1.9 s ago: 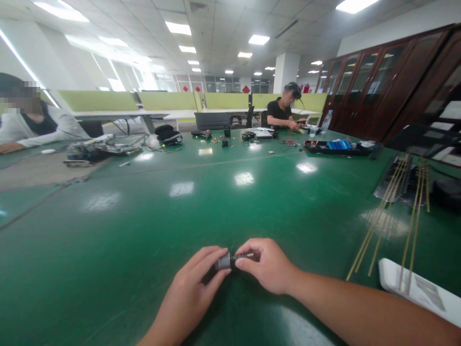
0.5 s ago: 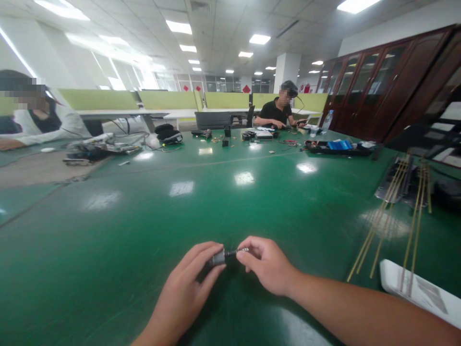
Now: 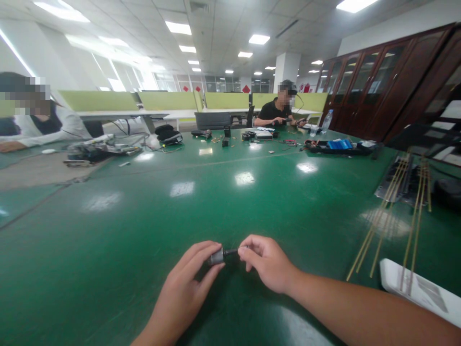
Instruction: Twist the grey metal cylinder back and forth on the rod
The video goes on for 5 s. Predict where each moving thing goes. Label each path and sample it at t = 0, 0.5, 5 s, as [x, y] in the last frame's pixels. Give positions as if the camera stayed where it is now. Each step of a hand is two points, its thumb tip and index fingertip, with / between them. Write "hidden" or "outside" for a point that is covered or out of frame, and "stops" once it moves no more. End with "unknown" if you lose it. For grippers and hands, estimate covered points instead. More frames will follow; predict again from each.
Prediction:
right hand: [238, 250]/[239, 257] [238, 247]/[241, 256] [238, 296]/[219, 287]

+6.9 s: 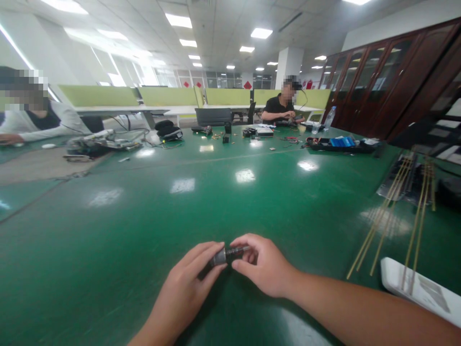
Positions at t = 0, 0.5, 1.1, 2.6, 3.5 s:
right hand: [236, 266]/[230, 251] [234, 268]/[230, 259] [234, 264]/[231, 261] [235, 258]/[235, 260] [237, 254]/[235, 255]

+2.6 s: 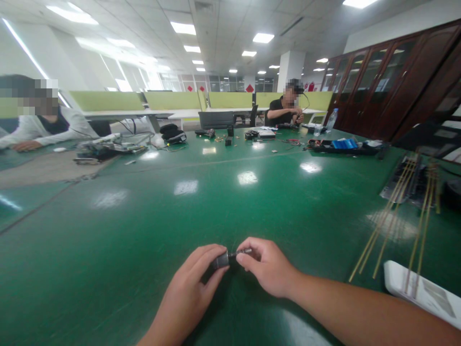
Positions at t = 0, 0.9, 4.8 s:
right hand: [238, 258]/[238, 260] [239, 255]/[238, 256] [237, 266]/[224, 300]

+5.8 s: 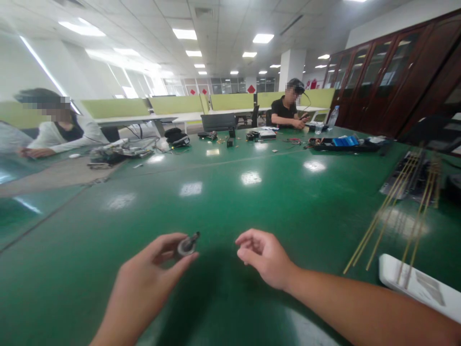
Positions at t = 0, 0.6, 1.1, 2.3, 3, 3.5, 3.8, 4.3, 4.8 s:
black rod with grey metal cylinder: hidden [230, 247] [223, 244] [224, 241] [225, 246] [225, 247] [225, 246] [224, 245] [221, 242]
right hand: [236, 255]/[236, 247] [240, 255]/[235, 238] [242, 252]/[238, 234] [243, 257]/[234, 235] [235, 251]/[231, 245] [235, 249]/[232, 246] [236, 249]/[233, 245] [235, 248]/[235, 243] [236, 244]/[236, 241]

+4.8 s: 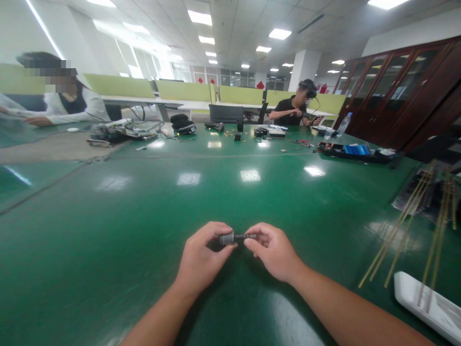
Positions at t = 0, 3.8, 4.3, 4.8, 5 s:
black rod with grey metal cylinder: [230, 238] hidden hidden hidden [215, 231]
right hand: [246, 242]/[245, 239] [252, 266]/[236, 264] [251, 267]/[236, 264] [250, 249]/[240, 244] [254, 228]/[253, 223]

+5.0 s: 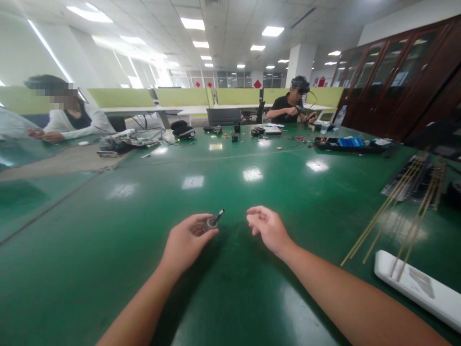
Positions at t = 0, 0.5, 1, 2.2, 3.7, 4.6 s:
black rod with grey metal cylinder: [212, 223] [223, 233] [227, 237] [226, 237] [224, 236] [223, 234]
left hand: [217, 229]/[211, 218] [225, 236]/[224, 227] [229, 241]/[231, 231] [228, 240]/[229, 230] [226, 238]/[227, 229] [225, 238]/[225, 228]
right hand: [246, 219]/[246, 215] [238, 242]/[235, 224] [235, 241]/[232, 236] [237, 239]/[233, 236] [239, 237]/[237, 235] [241, 234]/[239, 232]

